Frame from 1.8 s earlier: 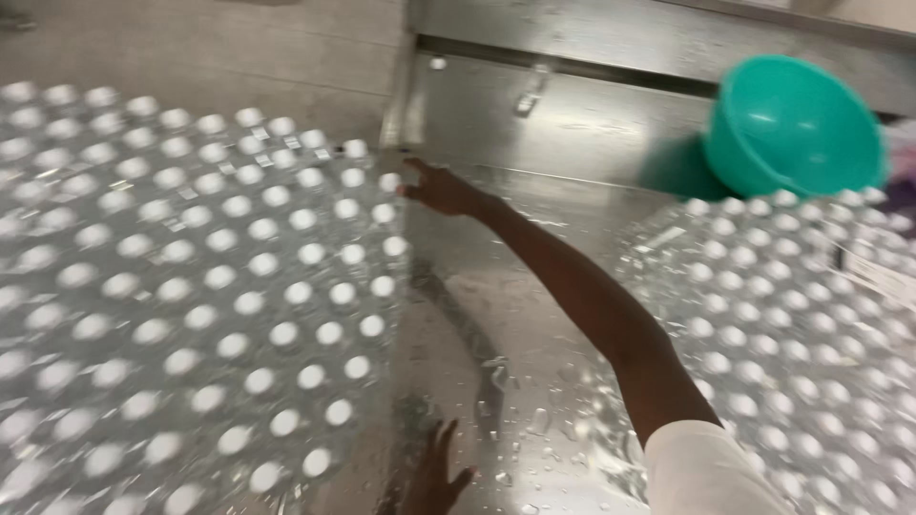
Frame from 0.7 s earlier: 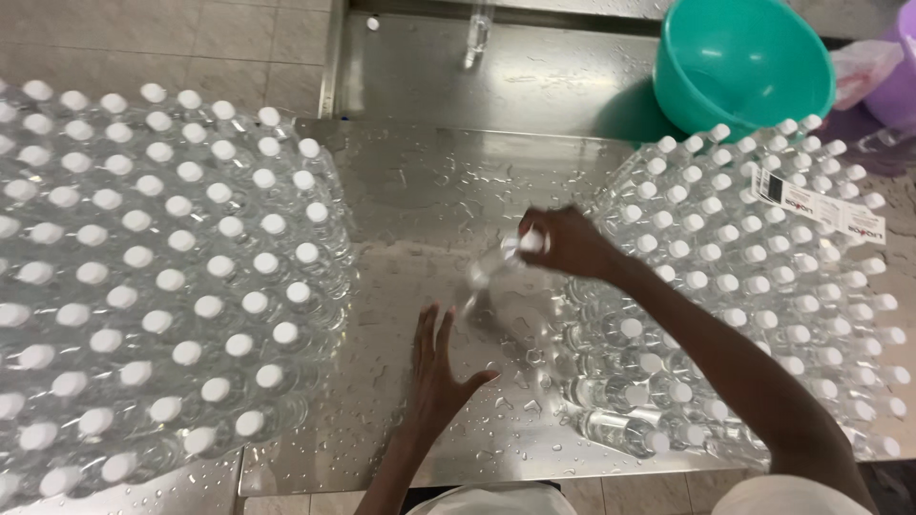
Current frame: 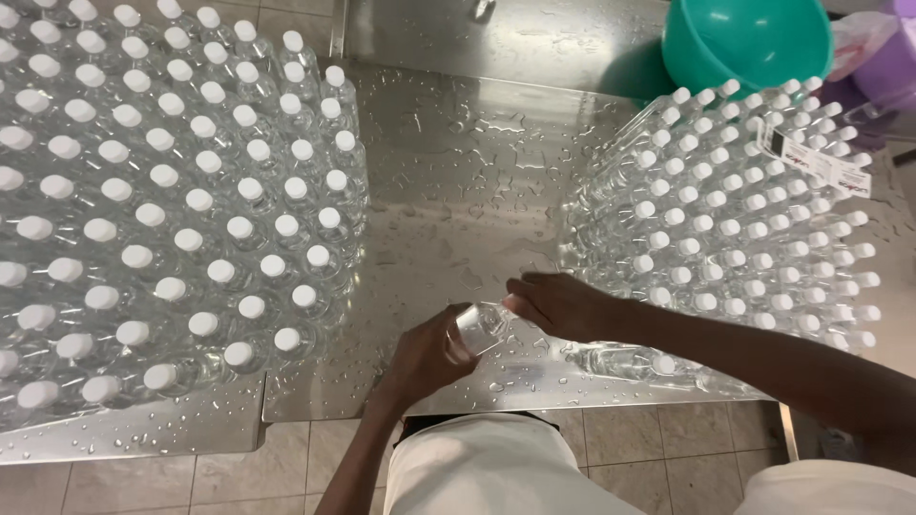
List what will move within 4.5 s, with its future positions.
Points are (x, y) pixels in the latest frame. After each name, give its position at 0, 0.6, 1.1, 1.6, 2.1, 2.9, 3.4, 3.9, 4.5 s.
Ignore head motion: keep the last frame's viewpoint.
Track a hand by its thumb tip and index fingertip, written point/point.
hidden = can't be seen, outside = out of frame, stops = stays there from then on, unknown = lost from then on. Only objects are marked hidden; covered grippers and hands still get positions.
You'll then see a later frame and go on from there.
clear bottle with white cap: (474, 332) (474, 335) (472, 363) (462, 393) (446, 328) (363, 96) (345, 79) (341, 94) (341, 94)
left hand: (478, 361)/(473, 306) (471, 359)/(474, 305) (477, 397)/(493, 346) (450, 430)/(489, 406) (449, 327)/(465, 276) (406, 415)/(392, 386) (387, 387)/(377, 361) (412, 377)/(409, 352) (567, 412)/(561, 374)
right hand: (514, 303)/(506, 293) (518, 302)/(519, 323) (525, 363)/(526, 322) (525, 405)/(526, 348) (497, 282)/(512, 296) (345, 65)/(351, 55) (322, 65)/(326, 42) (492, 327)/(489, 318) (643, 375)/(647, 363)

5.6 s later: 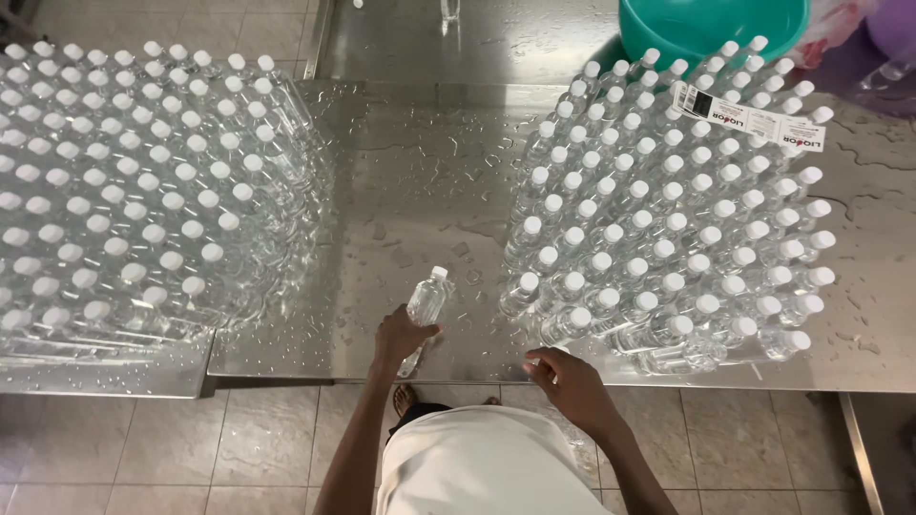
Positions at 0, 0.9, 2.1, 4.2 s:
clear bottle with white cap: (424, 309) (366, 330) (311, 374) (203, 330)
left hand: (441, 327)/(413, 318) (366, 360)/(373, 315) (325, 404)/(360, 387) (287, 359)/(249, 358)
right hand: (528, 367)/(525, 358) (409, 310)/(424, 315) (353, 336)/(374, 323) (419, 307)/(426, 267)

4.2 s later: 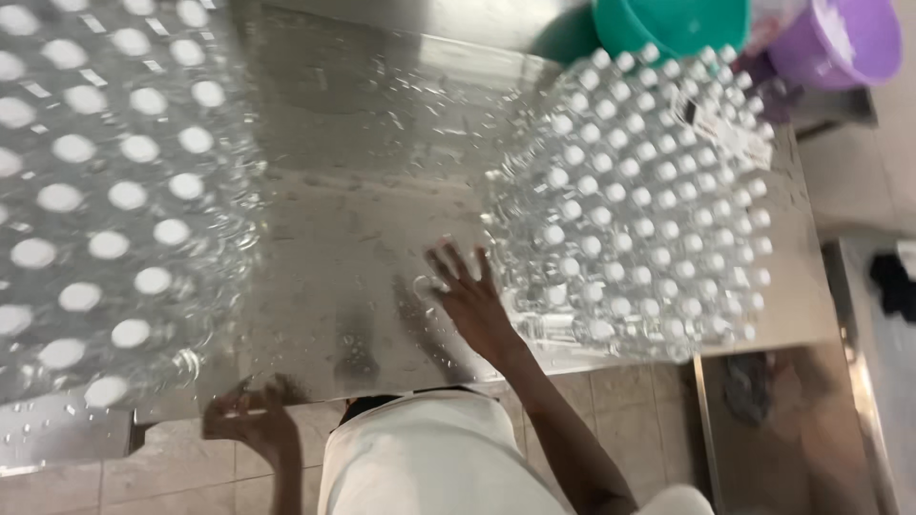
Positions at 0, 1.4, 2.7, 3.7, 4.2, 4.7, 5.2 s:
clear bottle with white cap: hidden (377, 303) (364, 301) (395, 341) (413, 356) (401, 364) (361, 445)
left hand: (266, 388)/(221, 398) (385, 323)/(361, 303) (376, 325)/(348, 299) (412, 387)/(398, 323) (415, 391)/(409, 325) (412, 398)/(403, 336) (367, 462)/(392, 429)
right hand: (432, 317)/(437, 273) (477, 329)/(472, 312) (459, 337)/(453, 325) (445, 327)/(425, 291) (446, 311)/(492, 339) (447, 318)/(460, 324) (435, 433)/(443, 381)

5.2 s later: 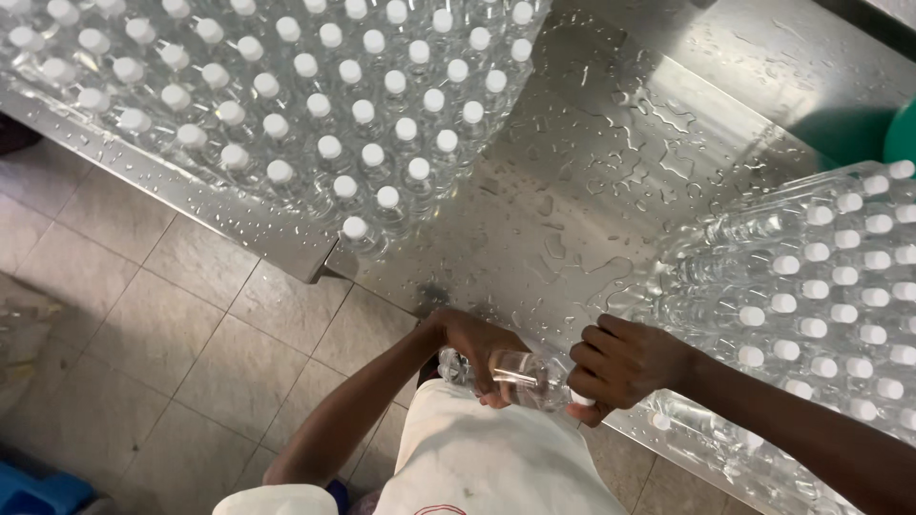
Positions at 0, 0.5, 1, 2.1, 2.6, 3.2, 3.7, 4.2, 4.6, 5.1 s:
clear bottle with white cap: (512, 378) (484, 310) (401, 281) (404, 253) stops
clear bottle with white cap: hidden hidden hidden (682, 320) (583, 296) (536, 288) (569, 334) (573, 333) (578, 334) (564, 374)
left hand: (493, 397)/(521, 386) (472, 321)/(494, 288) (428, 291)/(387, 270) (593, 339)/(591, 302) (599, 333)/(591, 285) (545, 316)/(535, 281) (583, 380)/(599, 336) (574, 372)/(593, 320) (570, 372)/(592, 326) (551, 382)/(585, 366)
right hand: (571, 411)/(598, 374) (532, 296)/(540, 318) (408, 264)/(415, 243) (706, 314)/(727, 304) (678, 309)/(686, 286) (642, 335)/(638, 322) (645, 352)/(647, 322) (648, 339)/(640, 336) (642, 329)/(659, 369) (639, 403)/(659, 376)

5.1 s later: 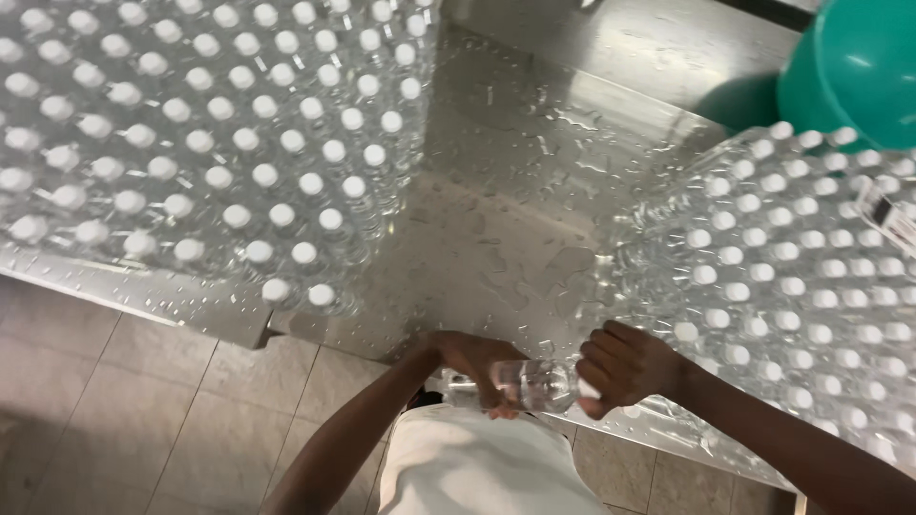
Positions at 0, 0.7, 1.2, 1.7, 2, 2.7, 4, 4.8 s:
clear bottle with white cap: (518, 386) (454, 296) (361, 286) (360, 268) stops
clear bottle with white cap: hidden hidden hidden hidden (647, 332) (587, 341) (474, 321) (387, 255)
left hand: (498, 399)/(533, 374) (456, 314)/(436, 275) (395, 341)/(378, 322) (479, 336)/(468, 311) (537, 348)/(528, 316) (581, 366)/(585, 316) (490, 350)/(502, 301) (447, 318)/(404, 292)
right hand: (578, 403)/(597, 371) (456, 274)/(466, 269) (336, 276)/(345, 249) (610, 309)/(630, 290) (664, 345)/(682, 325) (653, 354)/(646, 331) (539, 300)/(554, 338) (378, 242)/(391, 231)

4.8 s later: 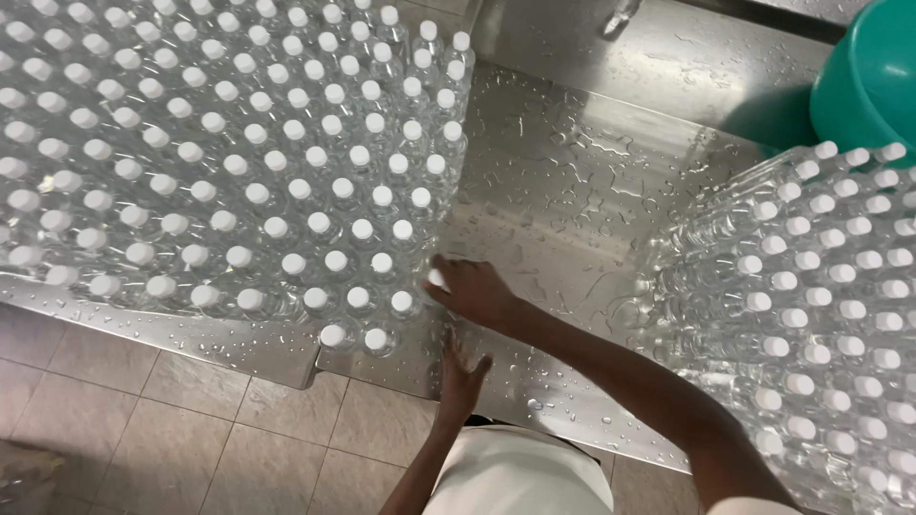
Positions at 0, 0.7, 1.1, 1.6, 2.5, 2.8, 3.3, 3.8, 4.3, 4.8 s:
clear bottle with white cap: hidden (699, 271) (663, 297) (565, 317) (551, 325) (564, 358) (575, 349) (572, 350) (561, 384) (565, 415)
left hand: (490, 350)/(445, 325) (509, 357)/(484, 328) (593, 362)/(568, 307) (585, 346)/(563, 306) (567, 357)/(550, 318) (571, 392)/(577, 350) (560, 376)/(570, 327) (555, 377)/(568, 330) (568, 416)/(579, 371) (557, 435)/(587, 449)
right hand: (425, 282)/(436, 268) (721, 269)/(745, 254) (679, 283)/(694, 270) (640, 305)/(642, 283) (629, 342)/(625, 319) (626, 359)/(617, 336) (629, 328)/(641, 360) (618, 336)/(634, 379) (615, 395)/(611, 374) (643, 414)/(648, 398)

